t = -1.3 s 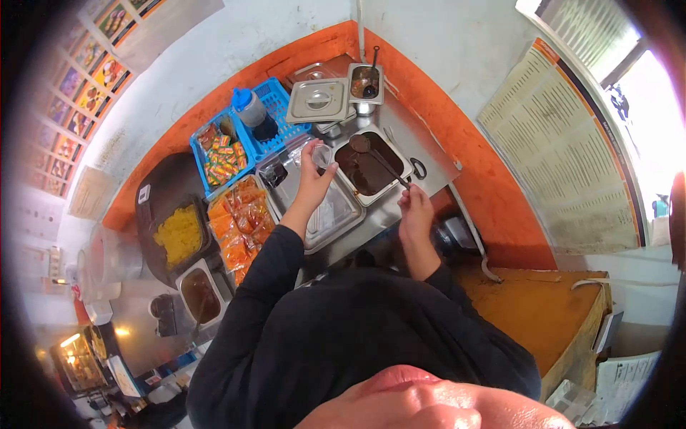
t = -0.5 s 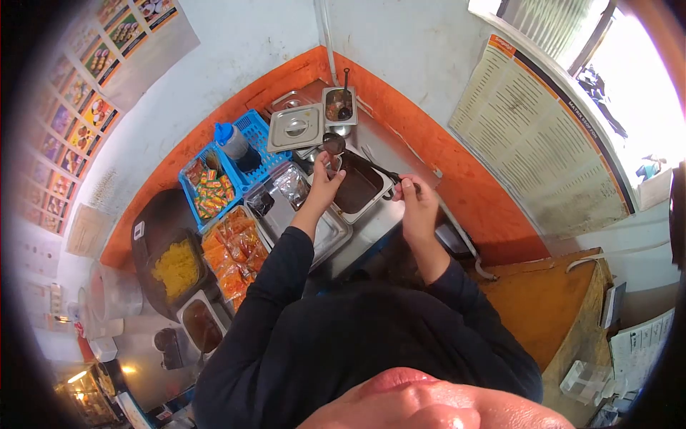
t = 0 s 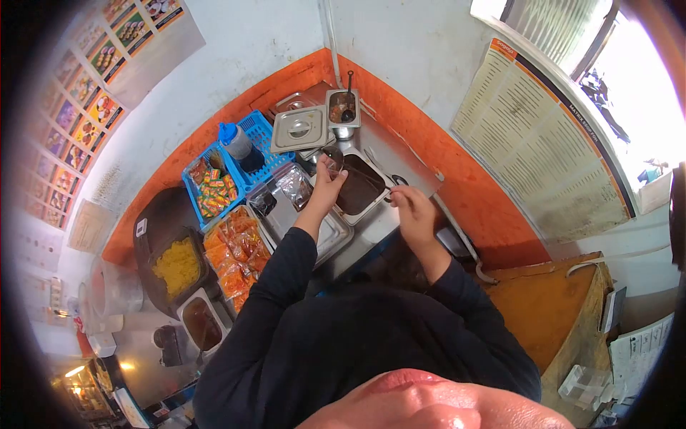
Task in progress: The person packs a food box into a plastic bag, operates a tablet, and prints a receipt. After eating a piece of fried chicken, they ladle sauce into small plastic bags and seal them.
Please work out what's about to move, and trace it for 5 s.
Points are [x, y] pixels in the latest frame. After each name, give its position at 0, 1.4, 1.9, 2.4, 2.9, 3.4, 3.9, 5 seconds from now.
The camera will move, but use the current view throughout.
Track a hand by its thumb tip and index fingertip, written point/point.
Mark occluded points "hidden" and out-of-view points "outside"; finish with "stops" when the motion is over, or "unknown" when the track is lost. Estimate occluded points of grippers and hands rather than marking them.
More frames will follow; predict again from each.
small clear zip bag: [333, 167] [286, 225] [296, 254] [302, 205] [293, 192] stops
small clear zip bag: hidden hidden hidden [305, 237] [305, 237] [307, 241] [311, 251] [332, 237]
left hand: [345, 171]/[328, 154] [285, 219]/[286, 210] [295, 250]/[294, 247] [301, 199]/[299, 195] [293, 193]/[284, 195] [304, 234]/[308, 242] [306, 244]/[309, 248] [329, 251]/[331, 225]
right hand: [396, 195]/[394, 189] [294, 214]/[292, 209] [306, 244]/[304, 240] [338, 238]/[334, 230] [330, 252]/[326, 245] [310, 240]/[310, 231] [312, 245]/[316, 241] [332, 245]/[330, 238]

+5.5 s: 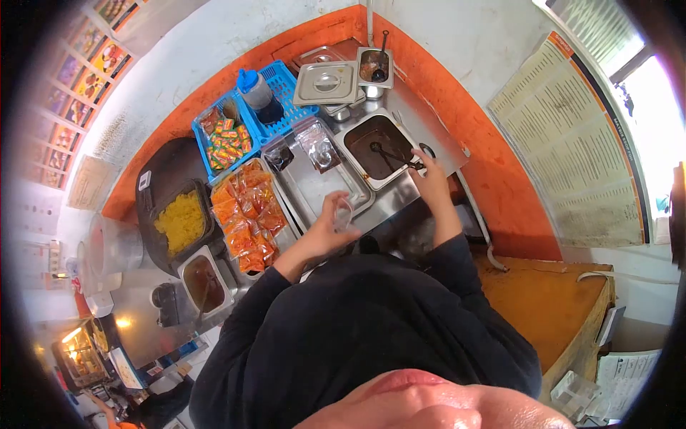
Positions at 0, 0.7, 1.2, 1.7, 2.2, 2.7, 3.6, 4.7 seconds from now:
black sauce ladle: [393, 157] [381, 165] [406, 141] [399, 134] [400, 149] [408, 142] hidden [387, 162]
small clear zip bag: [343, 213] [317, 174] [352, 132] [366, 130] [366, 133] [365, 134] [368, 173] [337, 204]
left hand: [357, 232]/[346, 197] [336, 182]/[319, 156] [366, 140]/[352, 117] [381, 142]/[369, 118] [380, 140]/[369, 121] [379, 142]/[369, 120] [361, 166]/[363, 157] [334, 203]/[331, 200]
right hand: [413, 171]/[414, 155] [407, 177]/[398, 176] [447, 177]/[436, 172] [449, 165]/[438, 161] [431, 177]/[430, 168] [447, 164]/[437, 162] [374, 163]/[371, 153] [355, 210]/[349, 199]

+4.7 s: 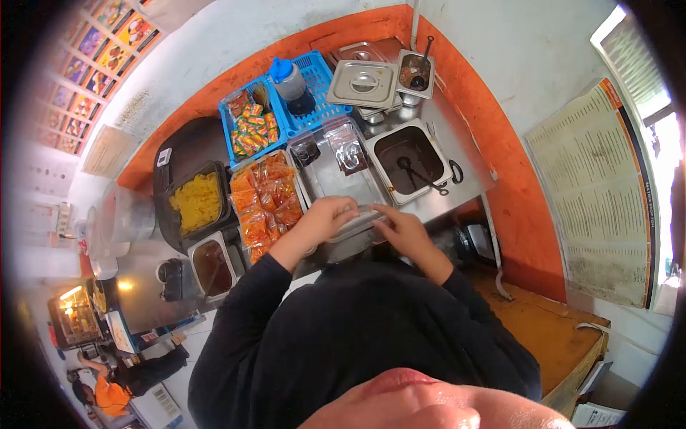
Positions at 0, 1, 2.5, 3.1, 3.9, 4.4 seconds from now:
left hand: [357, 214]/[354, 211] [346, 199]/[341, 185] outside outside outside outside
right hand: [376, 225]/[371, 212] [331, 338]/[335, 332] [394, 406]/[388, 404] [375, 416]/[373, 411] outside outside

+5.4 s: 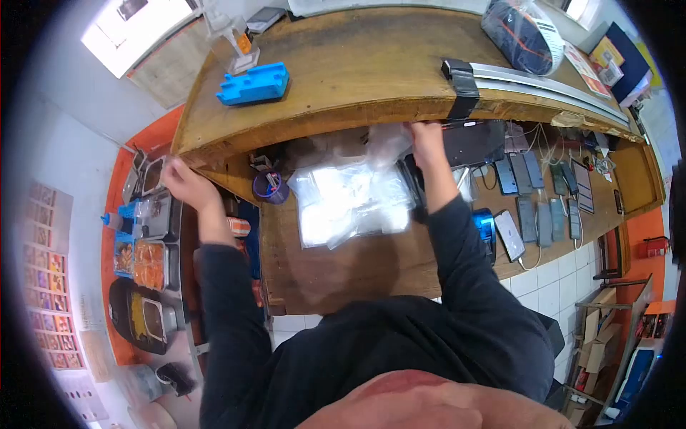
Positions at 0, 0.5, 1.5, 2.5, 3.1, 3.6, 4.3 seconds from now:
large clear plastic bag with red strip: [388, 145] [349, 282] [396, 298] [319, 153] [302, 140] stops
labelled clear zip-bag pack wrapper: hidden hidden [357, 288] [451, 295] [301, 286] [211, 330] hidden
left hand: [176, 159]/[180, 158] [343, 270]/[347, 282] [384, 313]/[382, 305] [278, 176]/[293, 164] [299, 295]/[299, 281] [210, 331]/[210, 320] [186, 328]/[195, 332]
right hand: [410, 110]/[409, 107] [340, 292]/[356, 291] [358, 294]/[355, 282] [456, 302]/[463, 287] [310, 273]/[308, 265] [209, 313]/[211, 311] [184, 332]/[188, 332]

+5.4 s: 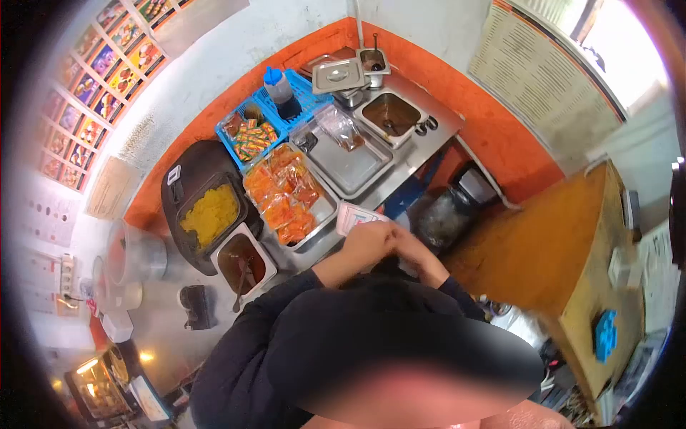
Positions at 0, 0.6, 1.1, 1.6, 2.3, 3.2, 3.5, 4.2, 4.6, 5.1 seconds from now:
labelled clear zip-bag pack wrapper: [359, 220] [336, 164] [315, 178] [320, 184] [324, 234] [284, 260] [290, 265] [412, 228] [453, 210] hidden
stack of small zip bags: hidden hidden hidden hidden [344, 225] [318, 172] [308, 198] stops
left hand: [394, 241]/[393, 234] [376, 184]/[370, 184] [296, 167]/[300, 164] [293, 170]/[304, 168] [291, 232]/[300, 226] [253, 271]/[265, 262] [257, 276]/[269, 266] [328, 237]/[324, 229] [340, 234]/[334, 227] [319, 206]/[313, 201]
right hand: [378, 239]/[372, 227] [354, 184]/[348, 183] [340, 177]/[330, 176] [336, 189]/[327, 177] [342, 233]/[333, 225] [332, 180]/[325, 168] [325, 209]/[312, 204] [425, 229]/[423, 226] [462, 222]/[461, 223] [437, 212]/[438, 206]

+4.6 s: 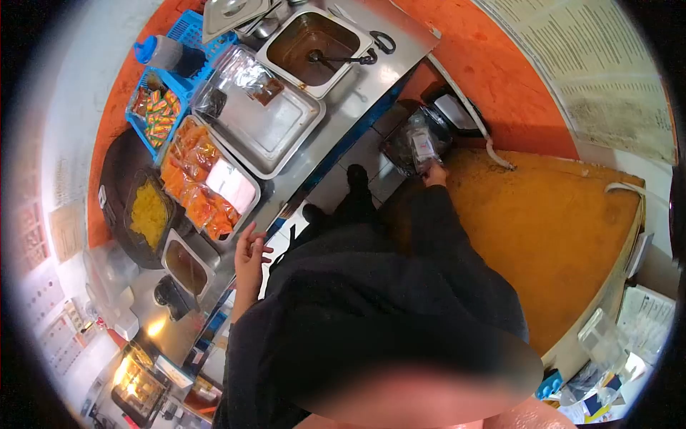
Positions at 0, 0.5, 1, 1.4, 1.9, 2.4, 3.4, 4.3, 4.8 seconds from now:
black sauce ladle: [337, 59] [337, 59] [337, 59] [337, 59] [337, 59] [337, 59] [335, 61] [323, 57] [338, 18]
small clear zip bag: hidden hidden [226, 196] [236, 222] [261, 151] [272, 133] [256, 147] [228, 84] [271, 42]
left hand: [259, 239]/[254, 223] [231, 204]/[225, 197] [220, 191]/[219, 189] [226, 213]/[234, 212] [255, 149]/[257, 157] [266, 139]/[263, 149] [246, 144]/[242, 111] [252, 85]/[230, 68] [289, 45]/[271, 27]
right hand: [433, 161]/[432, 160] [399, 155]/[400, 147] [266, 191]/[268, 179] [233, 211]/[238, 203] [256, 144]/[260, 138] [271, 113]/[272, 107] [348, 72]/[351, 52] [365, 67]/[355, 68] [406, 37]/[391, 37]

